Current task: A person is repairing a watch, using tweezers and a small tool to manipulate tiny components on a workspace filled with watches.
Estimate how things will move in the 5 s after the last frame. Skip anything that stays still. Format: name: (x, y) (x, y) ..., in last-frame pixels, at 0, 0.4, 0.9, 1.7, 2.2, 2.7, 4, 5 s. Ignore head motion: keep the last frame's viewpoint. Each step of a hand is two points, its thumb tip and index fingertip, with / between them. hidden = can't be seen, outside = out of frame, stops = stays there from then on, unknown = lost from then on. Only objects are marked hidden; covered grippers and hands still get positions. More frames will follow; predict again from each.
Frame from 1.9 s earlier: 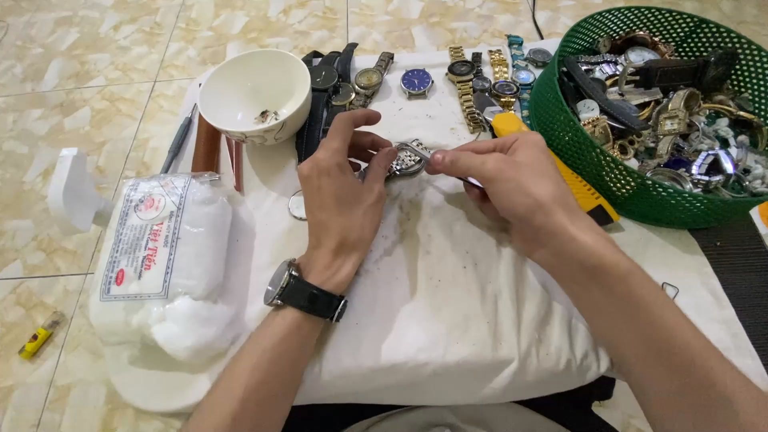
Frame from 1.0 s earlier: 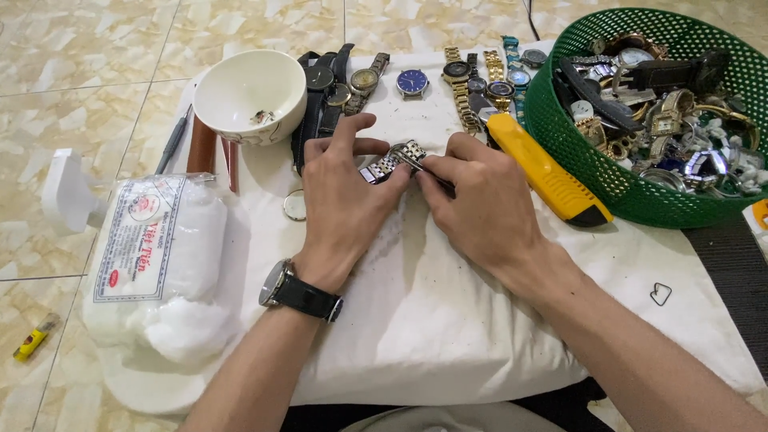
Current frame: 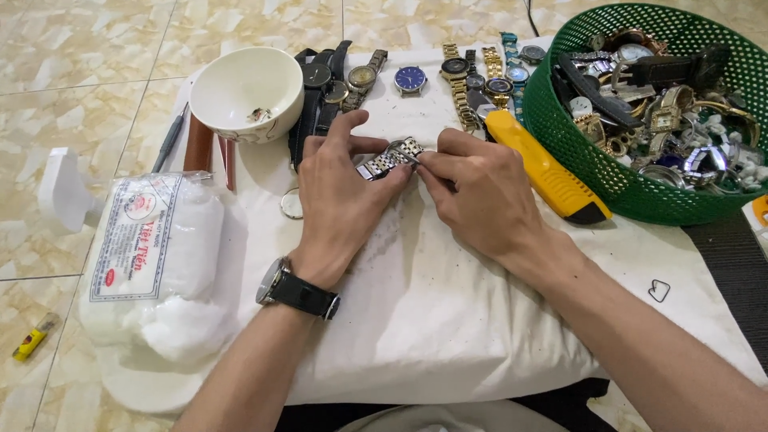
metal tweezers: (425, 167) (419, 163) (420, 163) (421, 166) (414, 161) hidden hidden (452, 160)
right hand: (425, 172)/(419, 167) (426, 174)/(419, 165) (425, 172)/(419, 163) (426, 171)/(417, 166) (430, 166)/(422, 162) (434, 166)/(430, 168) (425, 173)/(424, 179) (454, 172)/(455, 150)

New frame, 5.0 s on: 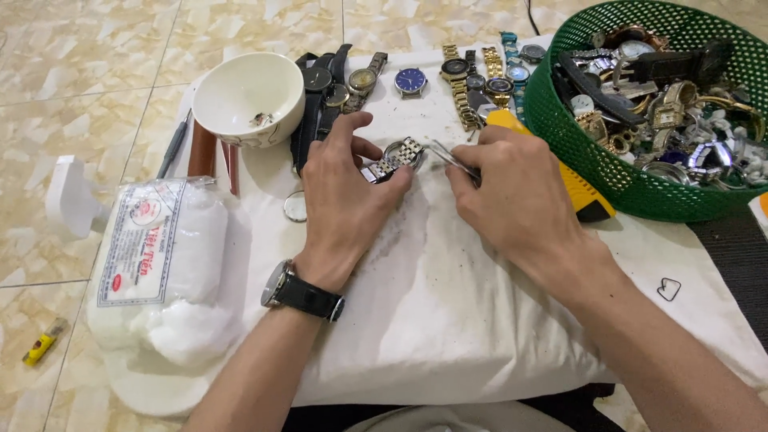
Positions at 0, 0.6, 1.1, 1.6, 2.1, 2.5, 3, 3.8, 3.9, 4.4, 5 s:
silver metal-band watch: (397, 157) (392, 155) (393, 150) (393, 149) (397, 148) (408, 137) (417, 144) (413, 138) stops
metal tweezers: (452, 160) (438, 166) (434, 142) (436, 154) (427, 150) (458, 143) (452, 140) (449, 132) (450, 126) (451, 98) (448, 99)
left hand: (402, 174)/(371, 120) (385, 136)/(361, 105) (391, 124)/(354, 110) (372, 133)/(359, 117) (409, 141)/(382, 107) (370, 174)/(378, 97) (413, 167)/(394, 104) (391, 170)/(416, 99) (375, 181)/(404, 79) (376, 183)/(383, 66) (381, 184)/(380, 70)
right hand: (455, 171)/(455, 149) (441, 176)/(435, 166) (440, 151)/(432, 134) (440, 162)/(435, 148) (442, 164)/(434, 154) (449, 122)/(439, 119) (434, 121)/(427, 119) (438, 88)/(441, 142) (442, 100)/(443, 154) (444, 127)/(434, 125) (448, 123)/(442, 133)

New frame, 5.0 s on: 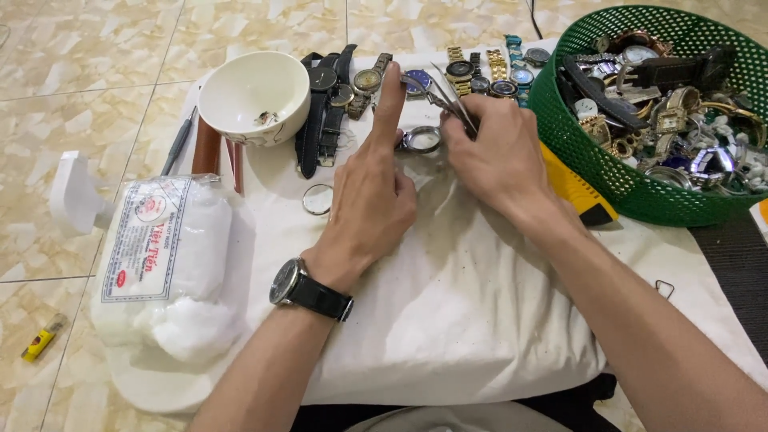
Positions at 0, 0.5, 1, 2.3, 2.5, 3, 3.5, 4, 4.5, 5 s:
silver metal-band watch: (420, 136) (424, 136) (376, 133) (407, 132) (412, 128) (408, 159) (402, 153) (418, 216) (415, 210) (406, 205)
metal tweezers: (455, 100) (461, 103) (462, 103) (457, 108) (478, 131) (448, 115) (458, 132) (395, 151) (378, 160) (387, 129)
left hand: (386, 183)/(389, 69) (404, 178)/(382, 69) (379, 142)/(328, 58) (388, 124)/(393, 71) (396, 134)/(423, 89) (410, 180)/(423, 123) (401, 175)/(416, 114) (448, 226)/(459, 219) (439, 215)/(449, 211) (428, 208)/(449, 182)
right hand: (455, 123)/(448, 133) (461, 124)/(449, 131) (450, 126)/(431, 123) (483, 107)/(436, 141) (497, 100)/(442, 133) (458, 128)/(443, 138) (469, 143)/(464, 137) (408, 153)/(402, 147) (411, 159)/(397, 151) (409, 128)/(405, 130)

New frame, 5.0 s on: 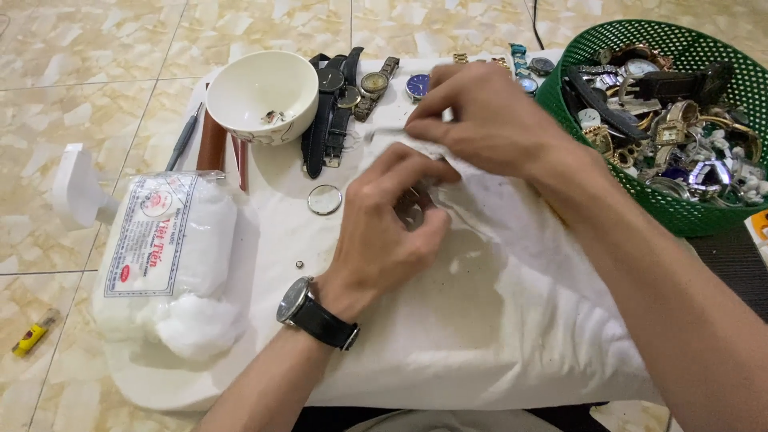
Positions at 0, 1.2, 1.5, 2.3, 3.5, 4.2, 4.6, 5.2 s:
silver metal-band watch: (412, 206) (396, 170) (401, 166) (388, 169) (388, 169) (394, 167) (398, 167) (402, 169)
metal tweezers: (394, 130) (426, 175) (422, 174) (418, 179) hidden hidden hidden (430, 175)
left hand: (434, 210)/(456, 185) (368, 182)/(391, 161) (406, 189)/(394, 164) (404, 197)/(381, 175) (385, 196)/(376, 168) (400, 192)/(381, 87) (404, 193)/(373, 94) (414, 190)/(377, 96)
right hand: (416, 130)/(411, 132) (448, 175)/(454, 187) (445, 174)/(446, 183) (438, 167)/(435, 171) (443, 172)/(451, 188) (442, 169)/(444, 184) (447, 159)/(447, 171) (457, 167)/(456, 181)

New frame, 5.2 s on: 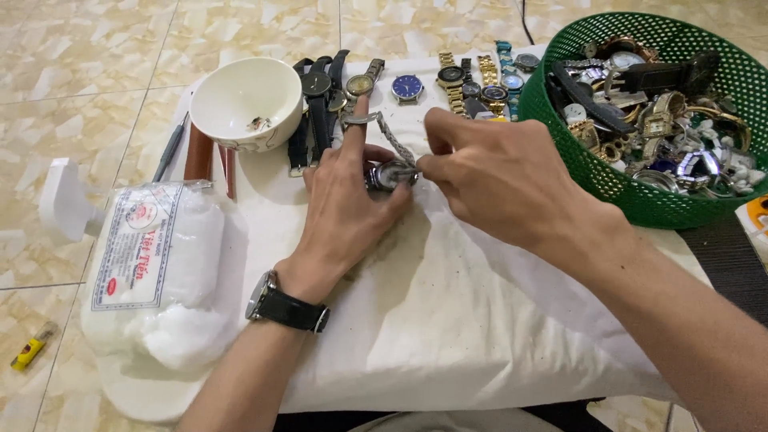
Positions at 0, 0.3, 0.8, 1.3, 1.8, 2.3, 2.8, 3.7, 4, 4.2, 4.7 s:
silver metal-band watch: (390, 168) (389, 153) (396, 148) (401, 153) (407, 155) (416, 154) (421, 157) (419, 158) (420, 161) (419, 160) (412, 165)
metal tweezers: (418, 173) (440, 144) (443, 143) (446, 148) (443, 153) (443, 167) (439, 173) (438, 176) (431, 181) (436, 177) (445, 175)
left hand: (403, 189)/(362, 96) (400, 173)/(376, 136) (400, 169)/(389, 99) (397, 178)/(404, 90) (388, 131)/(383, 92) (407, 130)/(405, 98) (408, 142)/(404, 96) (405, 143)/(405, 109) (410, 148)/(410, 116) (403, 143)/(403, 119) (417, 176)/(401, 124)
right hand: (444, 164)/(443, 178) (454, 144)/(449, 146) (461, 146)/(454, 144) (462, 151)/(459, 150) (456, 156)/(451, 153) (462, 170)/(455, 172) (457, 177)/(450, 179) (460, 178)/(451, 183) (457, 183)/(444, 186) (461, 180)/(448, 181) (465, 177)/(456, 174)

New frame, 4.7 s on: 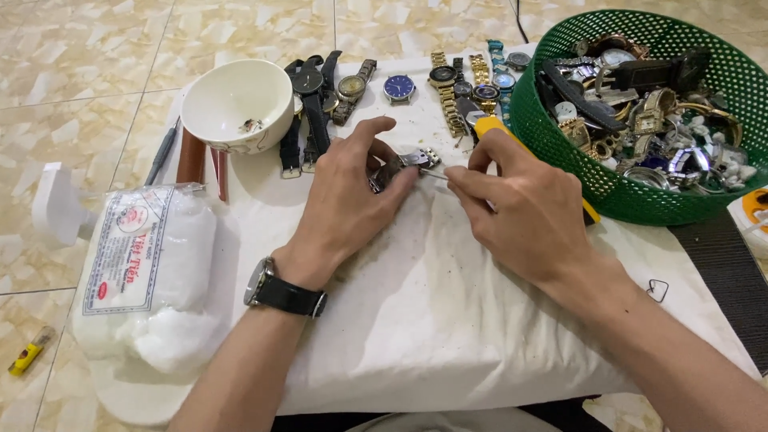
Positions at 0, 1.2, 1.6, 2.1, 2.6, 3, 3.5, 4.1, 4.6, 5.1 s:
left hand: (410, 177)/(393, 126) (411, 182)/(392, 109) (402, 173)/(395, 117) (404, 177)/(399, 109) (408, 172)/(403, 109) (407, 173)/(406, 122) (402, 167)/(403, 128) (394, 164)/(404, 133) (396, 165)/(404, 131) (392, 173)/(405, 166)

